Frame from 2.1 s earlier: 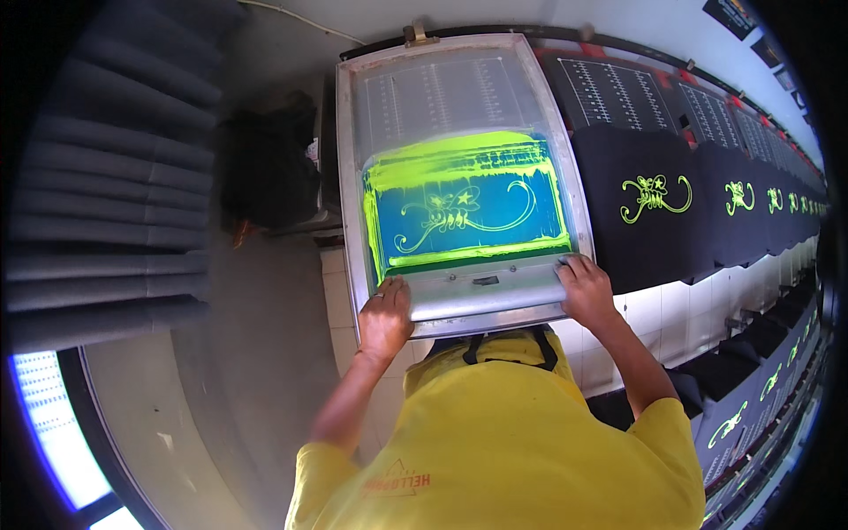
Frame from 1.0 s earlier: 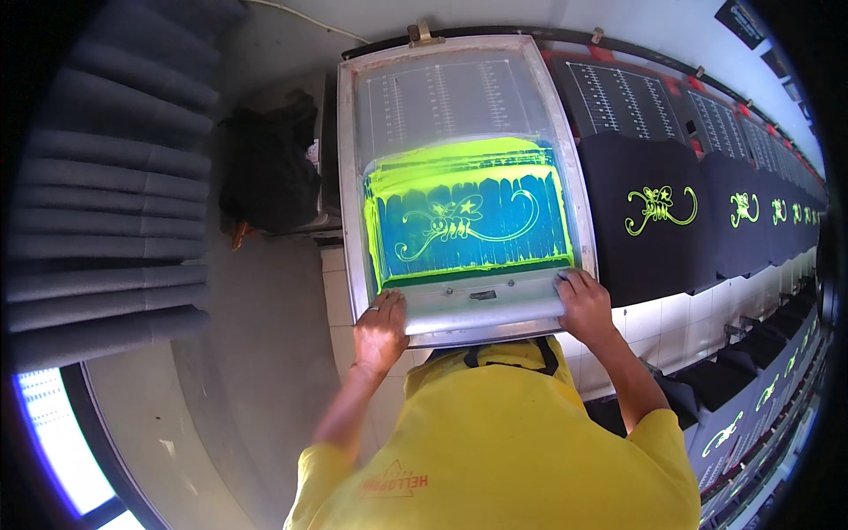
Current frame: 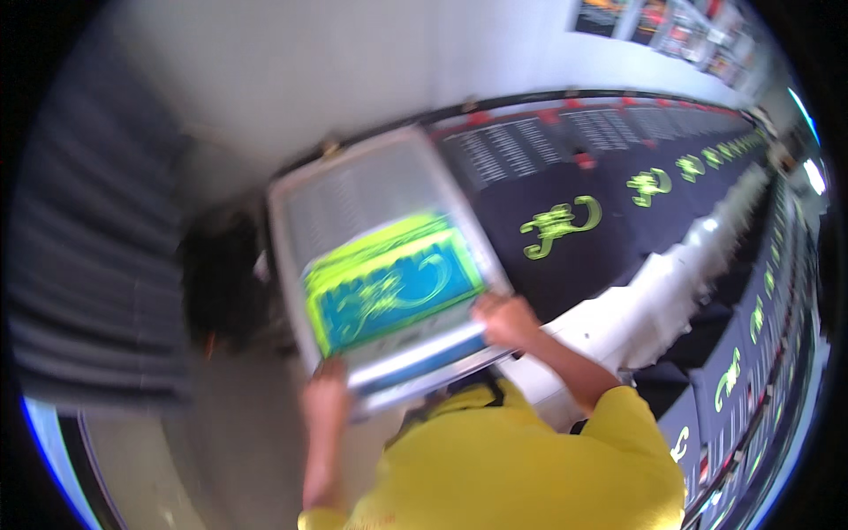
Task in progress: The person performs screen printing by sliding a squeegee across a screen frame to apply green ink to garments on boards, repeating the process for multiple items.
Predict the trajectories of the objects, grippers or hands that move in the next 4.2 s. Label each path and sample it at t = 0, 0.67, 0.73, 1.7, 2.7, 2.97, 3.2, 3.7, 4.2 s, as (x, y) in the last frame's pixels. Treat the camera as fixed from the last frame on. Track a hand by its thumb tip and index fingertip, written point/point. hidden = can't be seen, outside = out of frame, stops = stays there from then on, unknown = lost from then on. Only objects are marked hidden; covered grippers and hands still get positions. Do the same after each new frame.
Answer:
aluminium screen printing frame: (384, 261) (384, 261) (384, 261) (390, 256) (401, 262) (402, 263) (399, 263) (397, 269) (395, 270)
metal-handled squeegee: (415, 358) (433, 370) (433, 372) (431, 373) (447, 371) (452, 371) (449, 368) (450, 371) (447, 378)
left hand: (342, 386)/(343, 363) (383, 415)/(363, 387) (378, 411)/(354, 383) (314, 373)/(316, 375) (332, 367)/(339, 370) (334, 368)/(339, 370) (332, 366)/(336, 367) (332, 370)/(334, 370) (329, 377)/(332, 378)
right hand: (488, 323)/(481, 317) (491, 363)/(492, 333) (497, 348)/(498, 322) (516, 293)/(512, 286) (534, 288)/(531, 282) (543, 288)/(538, 281) (544, 286)/(540, 280) (541, 287)/(538, 283) (538, 295)/(535, 289)

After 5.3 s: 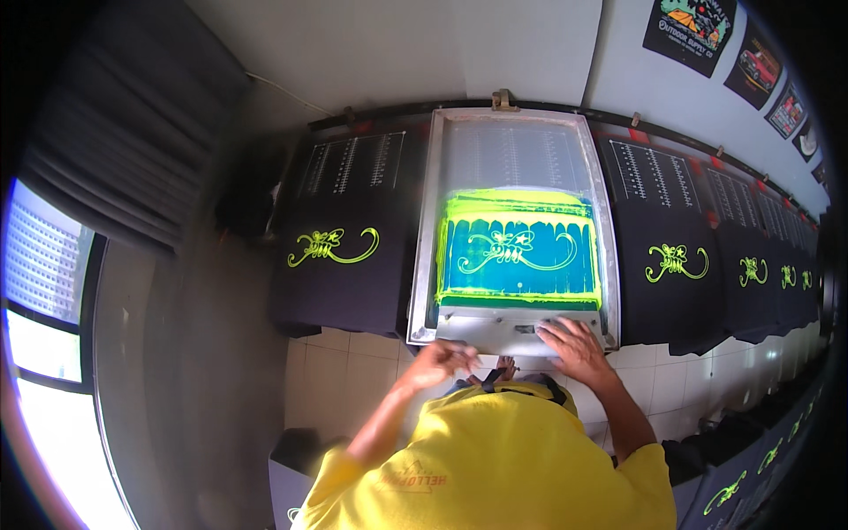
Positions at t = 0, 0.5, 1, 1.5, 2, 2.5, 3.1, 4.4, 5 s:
metal-handled squeegee: (517, 334) (513, 321) (521, 226) (520, 205) (522, 302) (519, 323) (517, 311) (513, 237) (516, 317)
left hand: (467, 354)/(476, 356) (505, 347)/(518, 361) (501, 355)/(504, 367) (500, 349)/(504, 363) (499, 353)/(502, 365) (499, 351)/(501, 363) (481, 344)/(482, 333) (442, 234)/(448, 231) (434, 313)/(444, 303)
right hand: (553, 358)/(542, 331) (545, 336)/(544, 314) (542, 240)/(541, 222) (545, 213)/(544, 202) (545, 313)/(546, 294) (545, 331)/(542, 314) (543, 318)/(540, 304) (579, 247)/(580, 239) (587, 325)/(584, 313)

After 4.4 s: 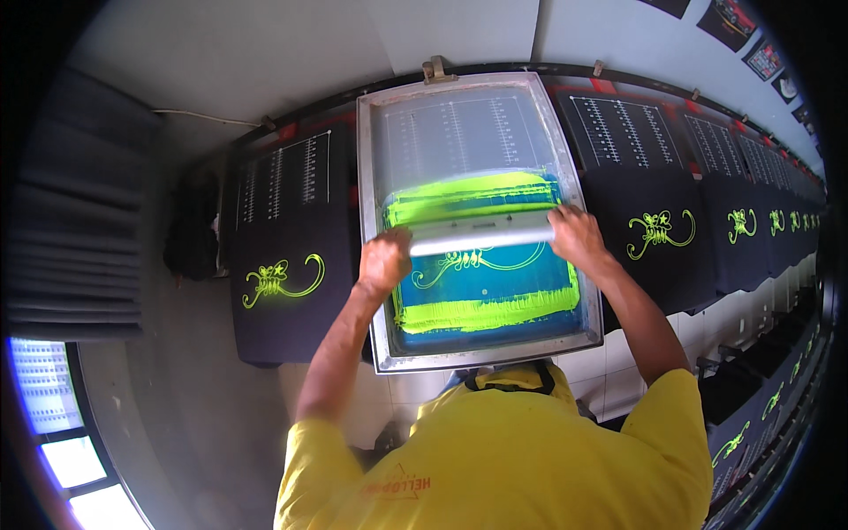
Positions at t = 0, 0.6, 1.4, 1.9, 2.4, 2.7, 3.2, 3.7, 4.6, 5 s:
aluminium screen printing frame: (473, 215) (473, 215) (473, 215) (473, 215) (473, 215) (473, 215) (474, 207) (478, 210) (471, 201) (452, 186)
metal-handled squeegee: (480, 233) (495, 326) (477, 215) (488, 286) (491, 341) (494, 345) (486, 340) (489, 340) (473, 323) (472, 319)
left hand: (400, 245)/(406, 240) (406, 336)/(414, 324) (392, 228)/(398, 222) (394, 299)/(403, 288) (411, 360)/(418, 331) (422, 358)/(409, 325) (361, 311)/(361, 311) (359, 305)/(363, 319) (349, 295)/(358, 306) (343, 291)/(350, 292)
right hand: (557, 231)/(556, 222) (574, 320)/(569, 308) (551, 211)/(551, 202) (574, 282)/(571, 272) (544, 353)/(558, 320) (569, 333)/(578, 306) (592, 284)/(593, 274) (594, 278)/(595, 271) (588, 262)/(588, 253) (583, 260)/(583, 251)

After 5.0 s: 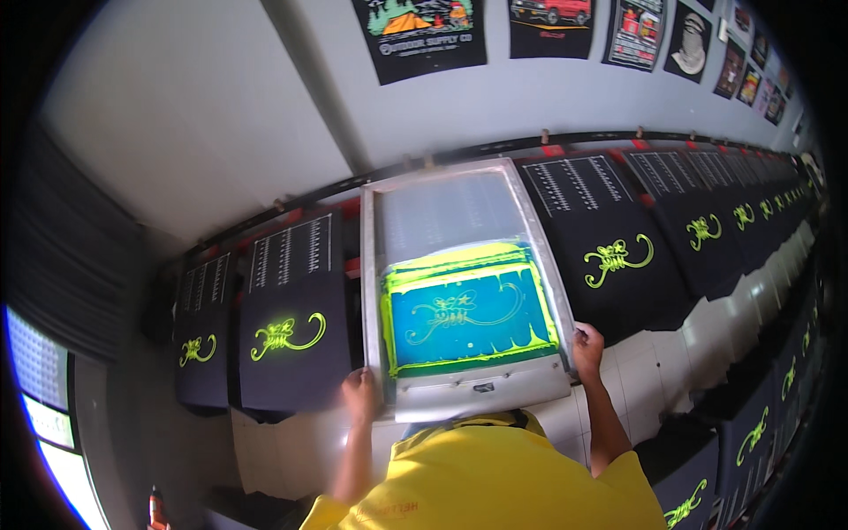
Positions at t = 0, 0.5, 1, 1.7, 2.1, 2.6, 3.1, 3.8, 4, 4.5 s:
metal-handled squeegee: (482, 394) (487, 386) (491, 390) (493, 391) (494, 391) (496, 378) (483, 306) (479, 281) (484, 312) (494, 366)
left hand: (364, 370)/(369, 374) (371, 367)/(371, 369) (374, 372)/(373, 372) (377, 370)/(374, 375) (401, 404)/(412, 407) (495, 416)/(506, 420) (486, 410)/(491, 420) (485, 412)/(488, 420) (485, 412)/(489, 421) (452, 402)/(447, 374)
right hand: (575, 332)/(573, 324) (577, 323)/(576, 317) (580, 327)/(577, 321) (581, 328)/(579, 321) (545, 386)/(537, 360) (530, 385)/(517, 364) (510, 311)/(502, 296) (505, 277)/(501, 267) (517, 314)/(513, 303) (523, 370)/(517, 349)

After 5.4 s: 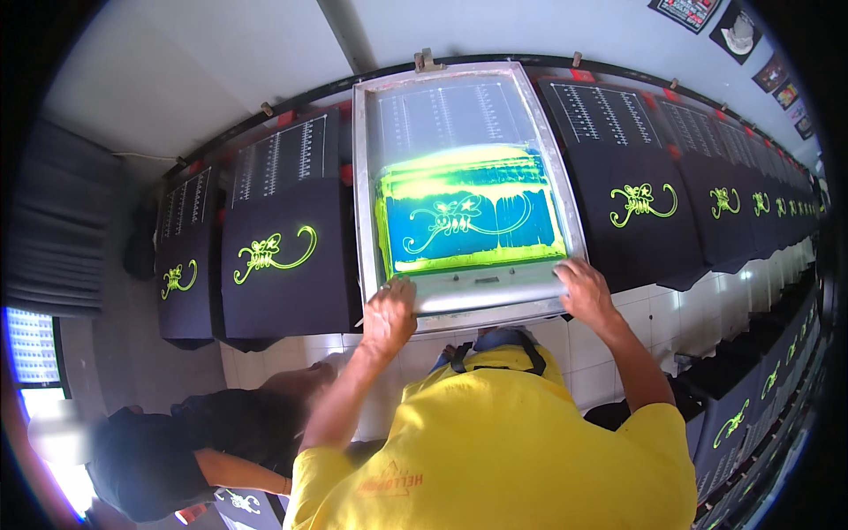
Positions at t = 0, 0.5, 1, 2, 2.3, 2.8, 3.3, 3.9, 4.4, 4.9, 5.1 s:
metal-handled squeegee: (485, 289) (473, 204) (483, 265) (471, 180) (482, 272) (481, 313) (477, 314) (480, 314) (479, 312) (489, 309) (490, 305)
left hand: (402, 302)/(409, 286) (395, 217)/(398, 215) (395, 277)/(402, 267) (387, 198)/(390, 194) (393, 288)/(401, 273) (405, 341)/(411, 310) (354, 293)/(351, 293) (355, 285)/(357, 299) (355, 283)/(360, 296) (374, 276)/(376, 281) (374, 275)/(375, 279)
right hand: (565, 286)/(560, 270) (548, 206)/(544, 193) (565, 259)/(557, 245) (547, 181)/(545, 172) (564, 268)/(560, 256) (540, 331)/(549, 293) (578, 259)/(580, 247) (580, 245)/(579, 240) (581, 244)/(579, 239) (598, 248)/(599, 241) (599, 246)/(600, 238)

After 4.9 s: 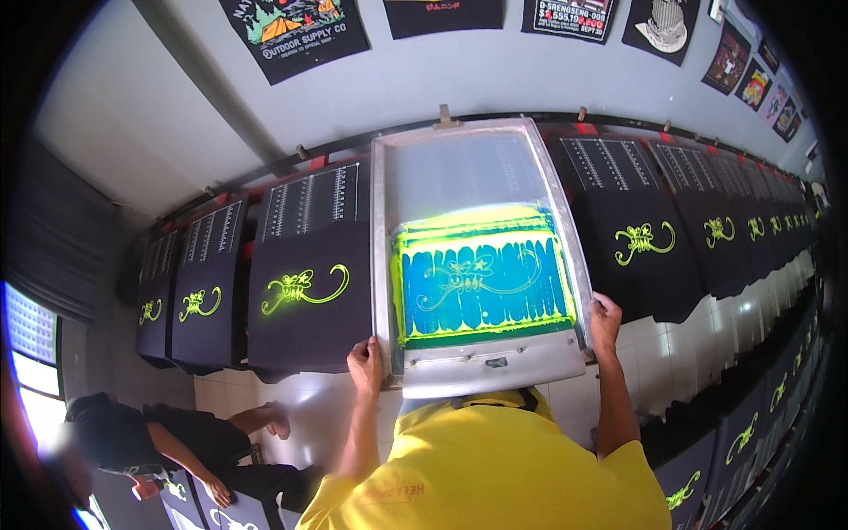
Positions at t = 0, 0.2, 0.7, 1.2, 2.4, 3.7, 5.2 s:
metal-handled squeegee: (494, 368) (495, 365) (494, 364) (495, 367) (499, 368) (481, 260) (495, 318)
left hand: (373, 339)/(372, 345) (373, 338)/(371, 342) (372, 338)/(370, 343) (372, 341)/(370, 347) (452, 404)/(459, 413) (498, 394)/(500, 411) (406, 338)/(413, 326)
right hand: (592, 301)/(592, 295) (593, 299)/(592, 292) (592, 298)/(591, 291) (592, 301)/(591, 294) (546, 385)/(526, 358) (505, 262)/(502, 246) (572, 316)/(572, 300)

